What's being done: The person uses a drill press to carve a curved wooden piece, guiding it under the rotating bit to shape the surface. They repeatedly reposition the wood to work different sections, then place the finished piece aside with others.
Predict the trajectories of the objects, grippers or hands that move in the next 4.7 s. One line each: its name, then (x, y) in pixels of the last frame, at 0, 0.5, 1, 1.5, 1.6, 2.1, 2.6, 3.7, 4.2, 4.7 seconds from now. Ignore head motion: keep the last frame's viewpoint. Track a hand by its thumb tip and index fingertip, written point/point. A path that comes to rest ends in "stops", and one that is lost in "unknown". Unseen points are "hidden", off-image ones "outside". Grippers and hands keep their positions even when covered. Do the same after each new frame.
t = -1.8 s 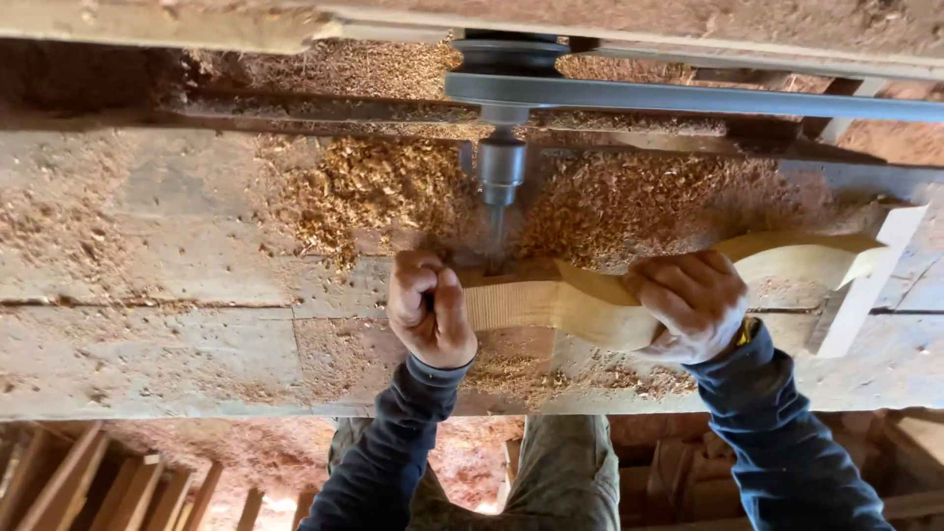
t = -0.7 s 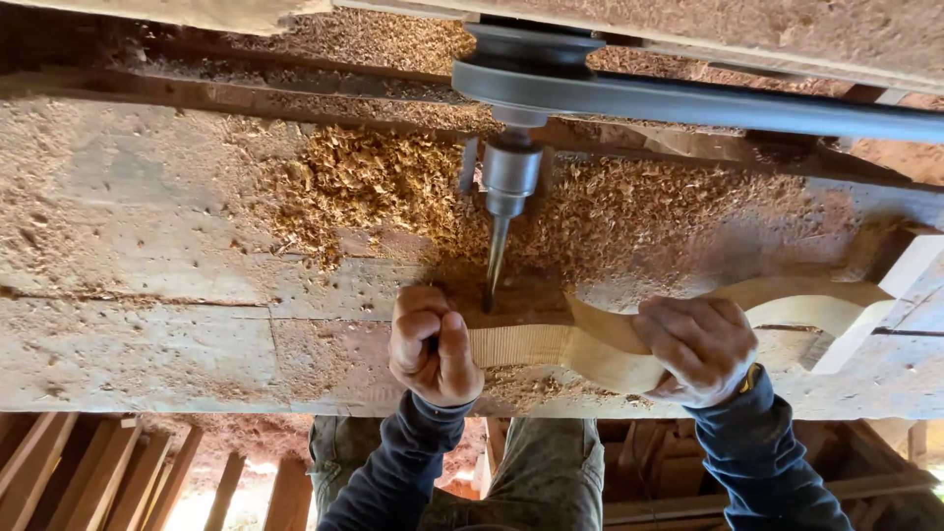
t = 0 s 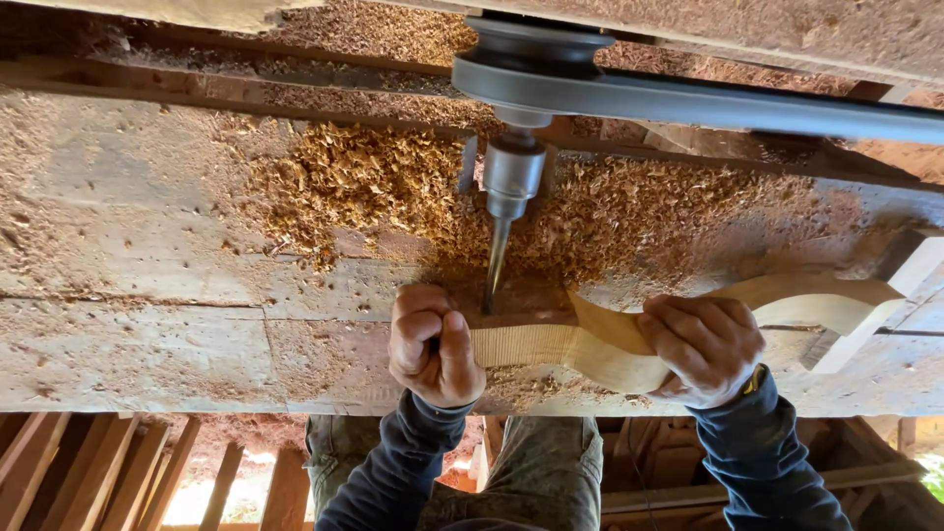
curved wooden furniture leg: (627, 348) (628, 350) (627, 351) (625, 352) (628, 350) (625, 344) (634, 325) (562, 339) (626, 337) (610, 346)
left hand: (450, 314)/(446, 334) (450, 307)/(446, 330) (453, 304)/(448, 329) (452, 291)/(450, 316) (451, 281)/(449, 306) (458, 282)/(451, 304) (447, 288)/(444, 314) (374, 266)/(368, 285) (439, 286)/(440, 310) (421, 289)/(415, 309)
right hand: (625, 347)/(649, 322) (610, 357)/(644, 324) (610, 359)/(647, 324) (609, 355)/(645, 323) (610, 353)/(645, 322) (604, 354)/(645, 317) (618, 331)/(654, 298) (542, 352)/(585, 318) (605, 349)/(646, 308) (587, 353)/(621, 312)

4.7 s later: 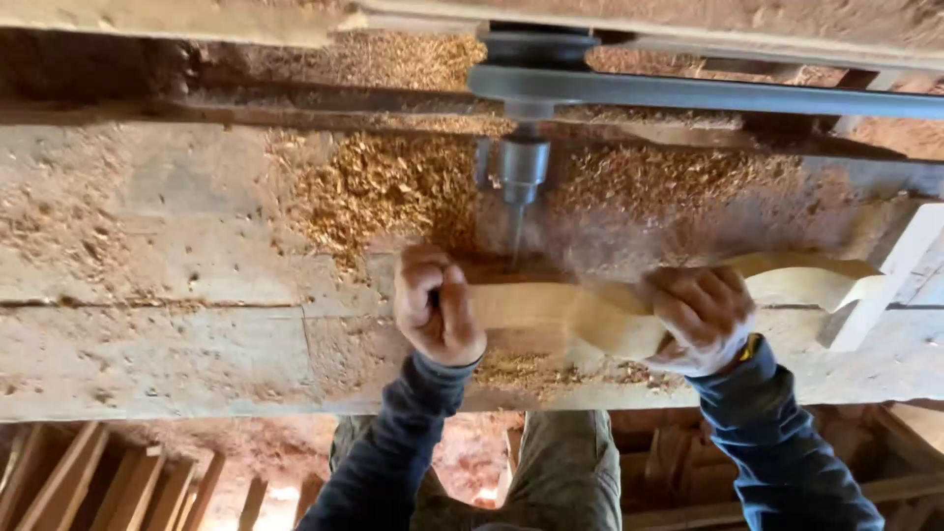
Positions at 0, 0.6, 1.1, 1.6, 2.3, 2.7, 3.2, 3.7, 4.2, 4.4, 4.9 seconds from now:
curved wooden furniture leg: (627, 319) (589, 329) (622, 466) (743, 298) outside outside outside hidden outside outside outside
left hand: (448, 275)/(445, 290) (402, 282)/(406, 302) (425, 431)/(411, 432) outside outside outside outside unknown
right hand: (606, 335)/(635, 291) (562, 345)/(607, 316) (632, 498)/(657, 457) (714, 341)/(767, 285) outside outside outside unknown

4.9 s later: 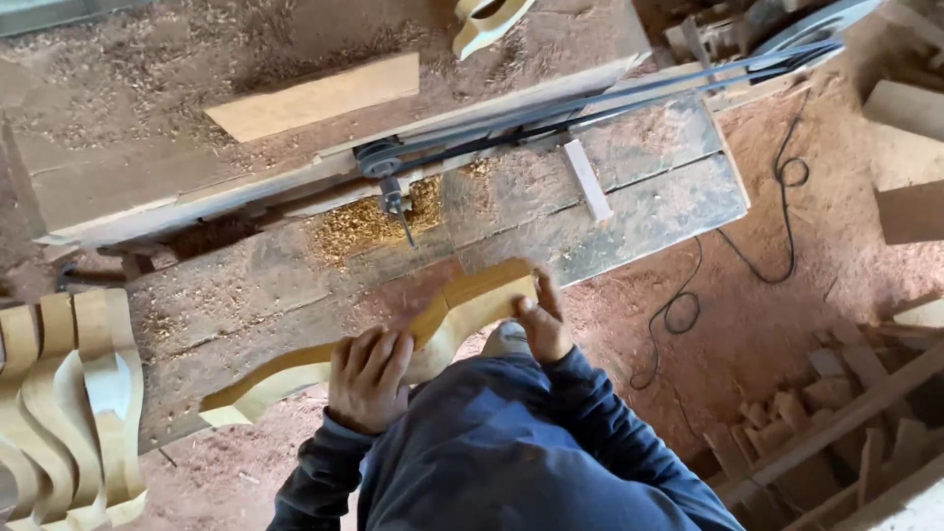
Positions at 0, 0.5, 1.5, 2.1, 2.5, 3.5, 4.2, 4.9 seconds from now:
curved wooden furniture leg: (401, 351) (359, 326) (351, 288) (349, 294) (348, 291) (347, 286) (345, 284) (352, 288)
left hand: (401, 367)/(405, 338) (357, 345)/(354, 320) (375, 315)/(361, 295) (380, 318)/(361, 301) (381, 318)/(361, 302) (377, 310)/(357, 295) (384, 299)/(356, 287) (393, 308)/(366, 297)
right hand: (522, 306)/(523, 268) (443, 281)/(447, 273) (450, 252)/(436, 257) (454, 256)/(440, 263) (449, 253)/(437, 261) (451, 248)/(439, 257) (437, 241)/(434, 252) (453, 252)/(444, 258)

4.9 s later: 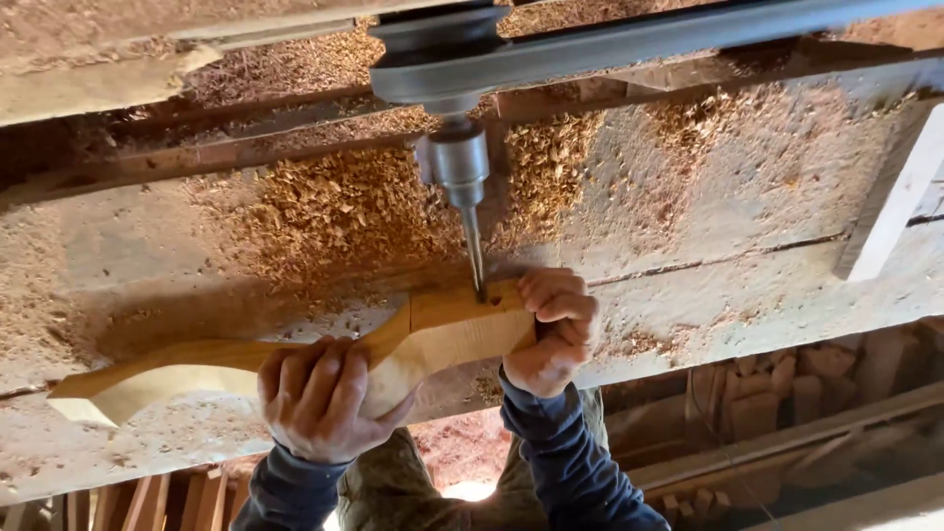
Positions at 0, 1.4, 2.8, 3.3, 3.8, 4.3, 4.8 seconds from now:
curved wooden furniture leg: (327, 367) (328, 362) (299, 329) (315, 363) (337, 361) (336, 355) (329, 348)
left hand: (413, 380)/(357, 354) (412, 377)/(358, 345) (398, 346)/(335, 315) (406, 364)/(347, 340) (422, 375)/(368, 349) (425, 373)/(367, 344) (419, 370)/(363, 340)
right hand: (584, 359)/(543, 316) (574, 343)/(544, 315) (557, 308)/(536, 294) (546, 309)/(531, 304) (569, 325)/(548, 313) (576, 321)/(551, 316) (574, 314)/(551, 312)

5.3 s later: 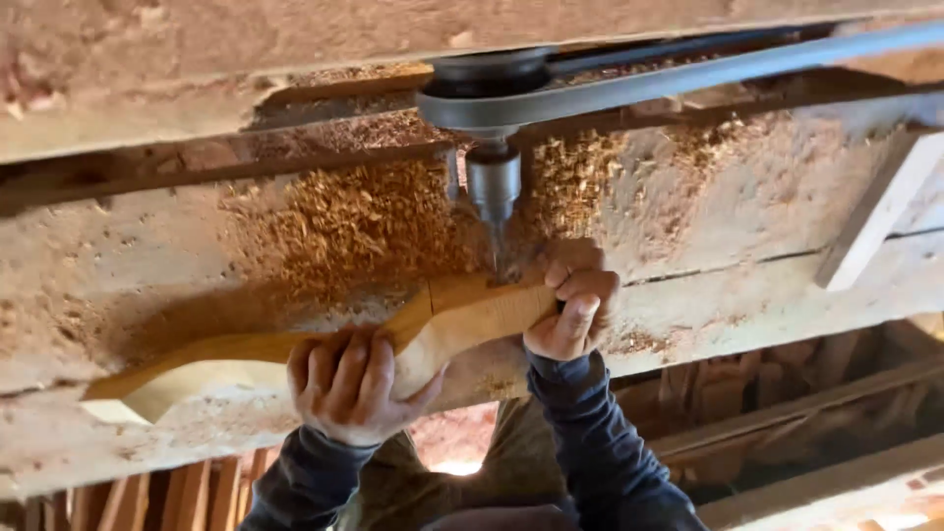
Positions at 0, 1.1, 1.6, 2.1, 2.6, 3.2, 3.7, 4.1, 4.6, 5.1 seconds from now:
curved wooden furniture leg: (354, 357) (351, 367) (372, 380) (376, 367) (374, 362) (369, 363) (370, 361) (362, 349) (383, 380) (349, 341)
left hand: (437, 372)/(382, 346) (436, 369)/(383, 347) (454, 379)/(401, 358) (454, 380)/(401, 354) (450, 376)/(402, 348) (450, 373)/(400, 345) (450, 368)/(396, 342) (448, 356)/(394, 334) (460, 365)/(402, 344) (440, 360)/(385, 323)
right hand: (586, 301)/(562, 295) (587, 362)/(561, 314) (611, 358)/(577, 325) (612, 331)/(582, 324) (608, 327)/(581, 322) (606, 324)/(579, 318) (603, 318)/(579, 317) (600, 295)/(578, 294) (592, 294)/(575, 278) (597, 303)/(578, 295)

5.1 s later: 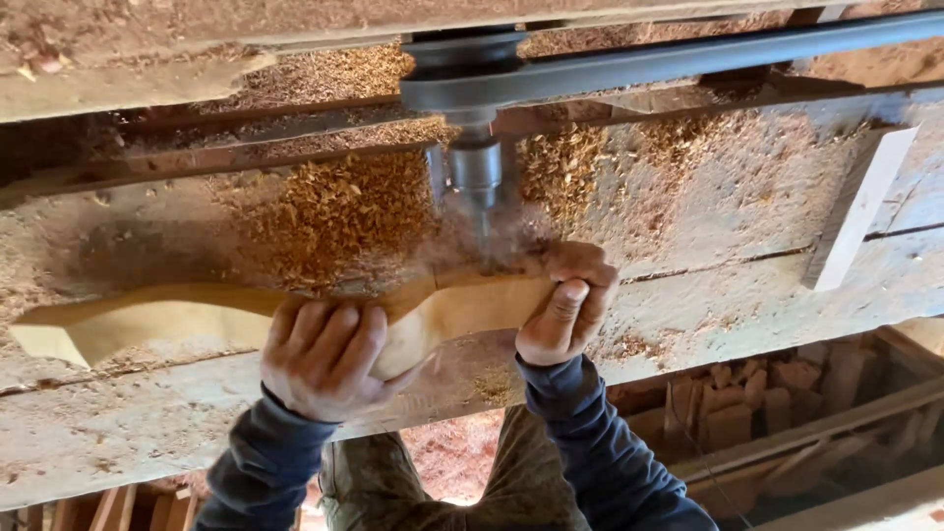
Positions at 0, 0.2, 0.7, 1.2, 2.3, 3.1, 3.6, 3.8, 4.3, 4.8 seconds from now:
curved wooden furniture leg: (333, 326) (325, 304) (343, 336) (372, 370) (372, 387) (341, 338) (308, 340) (339, 343) (369, 365) (375, 359)
left hand: (426, 351)/(370, 311) (415, 345)/(364, 301) (433, 350)/(375, 318) (446, 375)/(392, 349) (444, 379)/(390, 357) (435, 346)/(381, 316) (406, 351)/(343, 323) (434, 342)/(376, 323) (452, 375)/(400, 352) (451, 370)/(401, 343)
right hand: (578, 284)/(561, 281) (576, 291)/(558, 287) (572, 286)/(561, 272) (570, 287)/(566, 273) (564, 290)/(557, 280) (574, 275)/(570, 267) (537, 268)/(530, 271) (560, 276)/(554, 272) (588, 349)/(563, 299) (627, 312)/(575, 283)

